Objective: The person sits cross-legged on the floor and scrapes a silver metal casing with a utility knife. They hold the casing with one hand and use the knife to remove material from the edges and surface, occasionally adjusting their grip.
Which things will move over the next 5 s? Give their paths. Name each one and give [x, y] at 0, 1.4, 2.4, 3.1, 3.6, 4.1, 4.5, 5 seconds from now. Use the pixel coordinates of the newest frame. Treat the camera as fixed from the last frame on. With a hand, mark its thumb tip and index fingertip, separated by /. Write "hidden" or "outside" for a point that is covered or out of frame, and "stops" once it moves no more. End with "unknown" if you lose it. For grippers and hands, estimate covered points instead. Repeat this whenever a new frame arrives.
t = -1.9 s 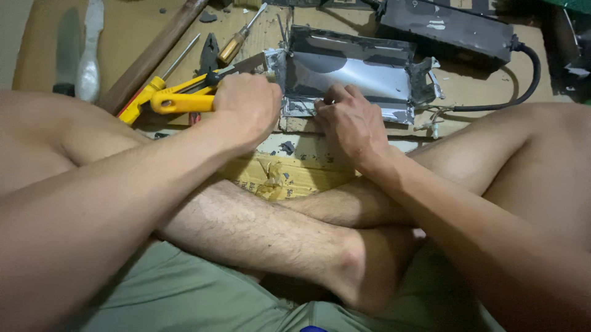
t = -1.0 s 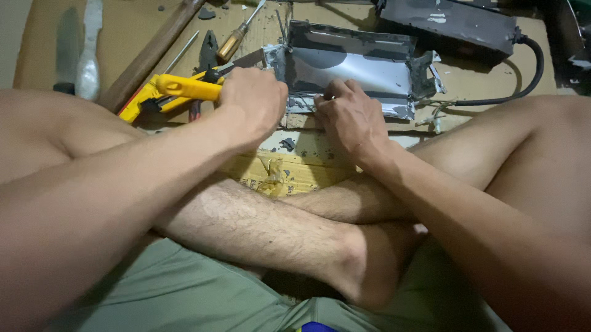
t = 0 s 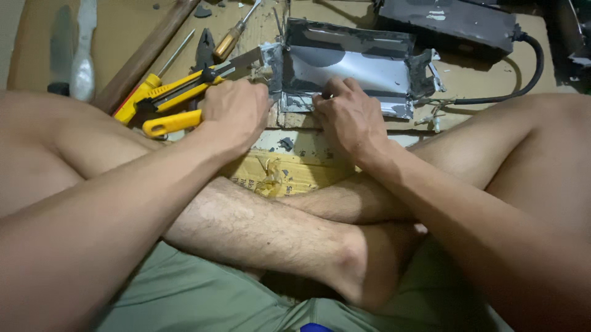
slim yellow utility knife: [196, 118] hidden hidden [170, 125] stops
large yellow and black utility knife: [188, 86] [200, 106] [186, 109] [204, 111] [203, 110] [207, 106] stops
left hand: [250, 111]/[246, 119] [253, 79]/[236, 59] [265, 96]/[247, 112] [252, 93]/[257, 101] [254, 98]/[251, 99] [263, 94]/[254, 99] [254, 81]/[261, 105] [252, 89]/[251, 99]
right hand: [312, 110]/[320, 114] [316, 108]/[320, 99] stops

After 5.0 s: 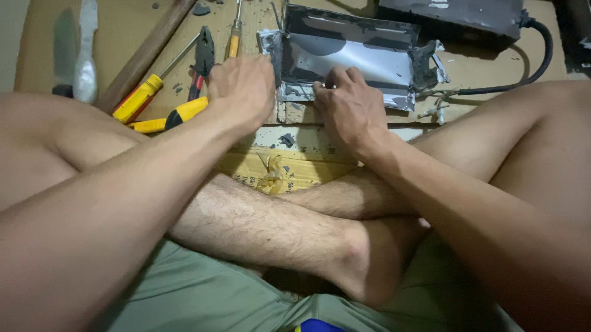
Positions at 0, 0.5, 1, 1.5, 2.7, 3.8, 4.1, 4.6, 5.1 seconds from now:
large yellow and black utility knife: [201, 105] [203, 106] [204, 110] [206, 114] [198, 84] [199, 69] [202, 70] [204, 77] [201, 93]
left hand: [250, 86]/[249, 96] [257, 81]/[248, 92] [255, 95]/[265, 97] [259, 95]/[254, 93] [261, 76]/[248, 79] [278, 83]/[261, 70] [269, 69]/[253, 81] [268, 72]/[253, 80] [279, 88]/[253, 87]

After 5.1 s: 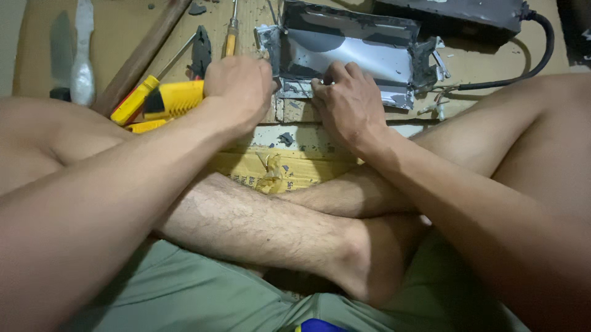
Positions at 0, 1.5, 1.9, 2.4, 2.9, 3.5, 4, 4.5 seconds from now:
slim yellow utility knife: [155, 124] [155, 124] [155, 124] [155, 124] [192, 134] [194, 104] [195, 80] hidden
large yellow and black utility knife: [198, 94] [189, 109] [151, 87] [134, 98] [116, 109] stops
left hand: [276, 87]/[250, 87] [279, 93]/[255, 106] [252, 83]/[245, 94] [193, 67]/[191, 78] [208, 146]/[199, 130] [186, 71]/[183, 69] [213, 115]/[208, 127] [232, 67]/[223, 54]
right hand: [312, 96]/[322, 95] [311, 92]/[323, 99] [312, 100]/[320, 95] [314, 102]/[321, 96] [306, 111]/[304, 91] [313, 113]/[309, 89] [319, 87]/[325, 88] [315, 107]/[318, 91]

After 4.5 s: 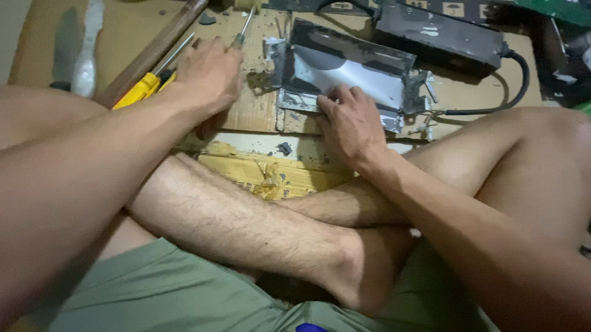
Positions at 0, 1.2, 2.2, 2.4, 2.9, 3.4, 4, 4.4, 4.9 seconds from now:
small amber-handled screwdriver: [240, 39] [239, 100] [278, 116] [281, 117] [281, 113] [279, 109] [278, 116] stops
left hand: [241, 76]/[233, 63] [232, 96]/[223, 97] [278, 132]/[272, 125] [282, 135]/[278, 128] [277, 129]/[279, 123] [276, 136]/[278, 129] [274, 136]/[279, 132] [275, 136]/[281, 135] [270, 130]/[279, 130]
right hand: [317, 120]/[320, 106] [281, 138]/[282, 96] [307, 113]/[296, 99] stops

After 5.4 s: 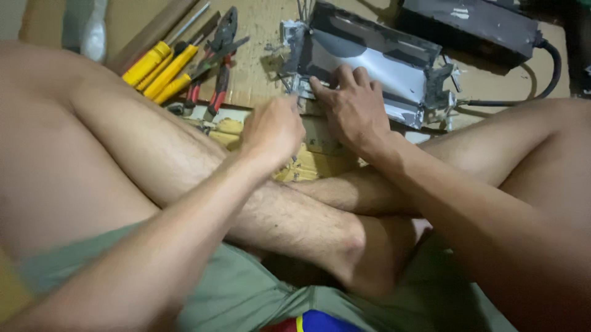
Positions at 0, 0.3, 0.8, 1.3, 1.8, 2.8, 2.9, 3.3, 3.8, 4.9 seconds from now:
left hand: [289, 114]/[296, 109] [289, 116]/[293, 97] [289, 111]/[293, 94] [289, 110]/[291, 92] [288, 101]/[295, 96] [292, 125]/[299, 119] [294, 128]/[301, 120] [303, 132]/[310, 114] [293, 122]/[294, 117] [298, 121]/[300, 122]
right hand: [324, 95]/[314, 82] [334, 99]/[312, 78] [330, 98]/[313, 78] [329, 99]/[313, 77] [325, 97]/[314, 84] [325, 101]/[315, 88] [325, 97]/[314, 87] [322, 99]/[322, 97] stops

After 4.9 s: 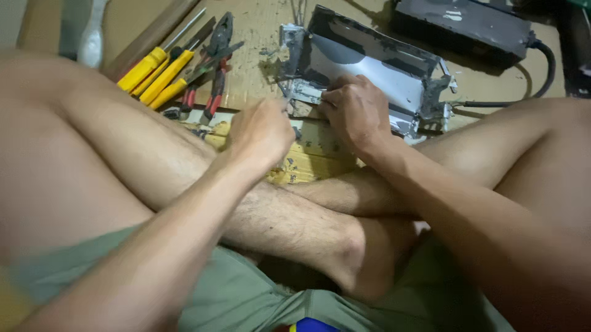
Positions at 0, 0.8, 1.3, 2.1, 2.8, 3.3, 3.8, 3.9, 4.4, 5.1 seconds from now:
small amber-handled screwdriver: [286, 105] [297, 104] [294, 102] [297, 105] [289, 98] [286, 94] [289, 92] [292, 88] [298, 102] [291, 97]
left hand: [293, 121]/[296, 123] [294, 121]/[298, 117] [301, 123]/[303, 114] [288, 110]/[293, 105] [294, 116]/[296, 108] [283, 111]/[290, 105] [290, 106]/[295, 101] [292, 103]/[298, 96] [299, 133]/[309, 129] [303, 136]/[315, 127]

